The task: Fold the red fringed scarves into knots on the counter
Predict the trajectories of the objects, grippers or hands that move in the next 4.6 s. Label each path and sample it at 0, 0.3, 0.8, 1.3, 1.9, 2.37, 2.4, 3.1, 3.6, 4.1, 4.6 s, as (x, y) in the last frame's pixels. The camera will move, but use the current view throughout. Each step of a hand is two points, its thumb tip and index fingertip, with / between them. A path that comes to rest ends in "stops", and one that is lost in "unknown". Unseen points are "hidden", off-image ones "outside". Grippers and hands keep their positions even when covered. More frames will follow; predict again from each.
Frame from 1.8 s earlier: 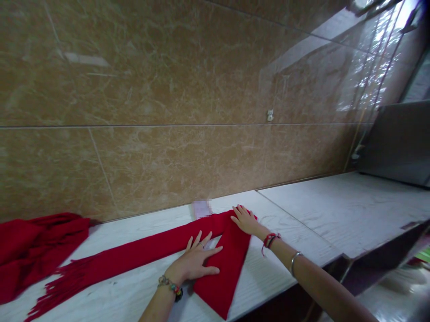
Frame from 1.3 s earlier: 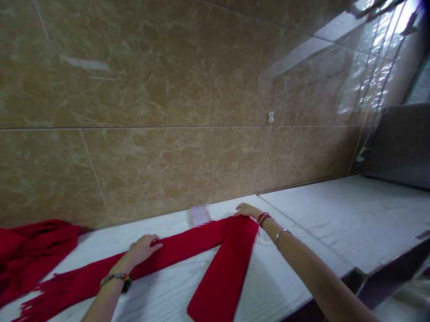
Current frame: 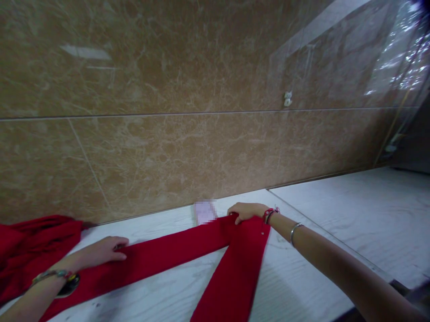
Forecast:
red fringed scarf folded into a strip: (188, 244) (189, 231) (189, 226) (190, 226) (191, 227) (190, 225) (189, 225) (187, 228) (181, 230) (181, 232) (179, 235)
left hand: (126, 254)/(127, 247) (129, 238)/(131, 236) (130, 232)/(136, 230) (209, 278)/(201, 283) (202, 287)/(201, 260) (206, 267)/(206, 246) (206, 268)/(206, 247) (131, 243)/(124, 237) (105, 248)/(89, 245) (115, 252)/(105, 250) (104, 257)/(107, 247)
right hand: (238, 225)/(231, 219) (234, 215)/(230, 211) (231, 211)/(225, 207) (237, 227)/(230, 217) (238, 220)/(239, 206) (221, 245)/(215, 225) (221, 245)/(215, 225) (227, 226)/(226, 211) (192, 291)/(185, 284) (198, 290)/(196, 288) (193, 282)/(178, 261)

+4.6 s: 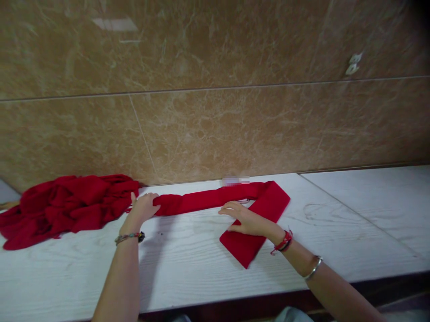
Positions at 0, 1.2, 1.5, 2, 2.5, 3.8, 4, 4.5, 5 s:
red fringed scarf folded into a strip: (215, 198) (224, 194) (227, 193) (227, 192) (223, 194) (224, 195) (224, 195) (216, 195) (215, 196)
left hand: (160, 205)/(160, 199) (203, 210)/(204, 195) (205, 216)/(205, 200) (210, 225)/(211, 202) (206, 222)/(215, 214) (213, 228)/(224, 225) (207, 214)/(215, 208) (146, 204)/(132, 195) (178, 212)/(177, 201)
right hand: (229, 230)/(218, 214) (234, 213)/(222, 207) (222, 216)/(220, 201) (231, 218)/(225, 201) (245, 209)/(237, 203) (255, 224)/(245, 216) (256, 219)/(246, 211) (253, 203)/(246, 194) (255, 206)/(243, 197)

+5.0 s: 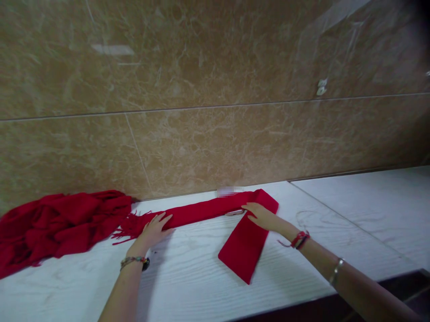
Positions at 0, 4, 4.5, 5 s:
red fringed scarf folded into a strip: (210, 208) (221, 218) (221, 217) (214, 221)
left hand: (172, 228)/(171, 216) (179, 217)/(180, 206) (207, 229)/(205, 216) (152, 238)/(151, 227)
right hand: (249, 217)/(238, 208) (288, 192)/(283, 186) (261, 224)/(254, 211) (193, 241)/(192, 222)

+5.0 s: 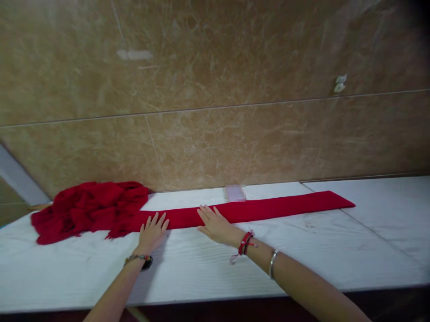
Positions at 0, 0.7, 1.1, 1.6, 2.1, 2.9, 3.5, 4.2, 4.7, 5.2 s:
left hand: (166, 223)/(165, 214) (121, 230)/(132, 216) (84, 226)/(97, 217) (111, 227)/(125, 218) (123, 227)/(139, 214) (126, 225)/(137, 215) (129, 221)/(133, 218) (139, 224)/(142, 214) (164, 223)/(164, 213) (192, 218)/(194, 209)
right hand: (200, 228)/(200, 212) (185, 233)/(185, 219) stops

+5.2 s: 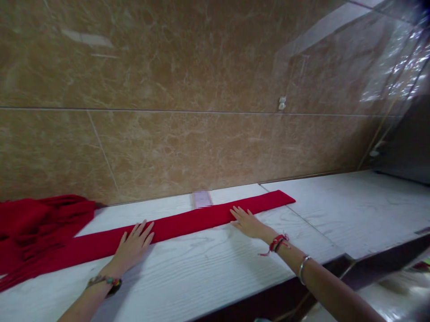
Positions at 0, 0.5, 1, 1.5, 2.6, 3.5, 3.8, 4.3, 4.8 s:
red fringed scarf folded into a strip: (189, 222) (191, 220) (196, 218) stops
left hand: (152, 236)/(155, 224) (186, 228)/(184, 215) (232, 214)/(227, 204) (240, 214)/(234, 207) (240, 216)/(240, 209) (254, 210)/(254, 211) (251, 212)/(256, 212) (253, 212)/(255, 213) (254, 217)/(257, 210)
right hand: (229, 223)/(227, 212) (234, 218)/(229, 208) (240, 206)/(235, 198) (282, 195)/(280, 190) (275, 193)/(273, 188) (280, 206)/(275, 206) (284, 206)/(277, 206) (285, 205)/(281, 207) (284, 207)/(283, 210)

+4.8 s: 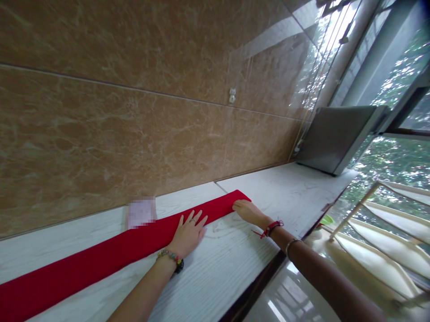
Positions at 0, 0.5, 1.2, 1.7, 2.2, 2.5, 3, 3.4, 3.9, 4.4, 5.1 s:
red fringed scarf folded into a strip: (124, 249) (127, 249) (130, 247) (134, 245) (133, 246) (133, 245) (132, 245) (133, 245) (132, 245) (131, 245) (124, 250)
left hand: (204, 229)/(208, 219) (203, 223)/(204, 212) (224, 216)/(223, 206) (236, 210)/(232, 201) (235, 209)/(232, 201) (235, 209)/(232, 200) (233, 209)/(234, 201) (233, 209)/(232, 200) (234, 207)/(233, 203) (233, 207)/(233, 208) (224, 224)/(224, 213)
right hand: (236, 208)/(235, 212) (219, 213)/(213, 203) (251, 200)/(248, 202) (251, 201)/(247, 202) (251, 201)/(248, 202) (252, 199)/(251, 201) (252, 197)/(251, 200) (254, 202)/(250, 203) (251, 202)/(246, 202) (250, 201)/(249, 203) (238, 211)/(234, 202)

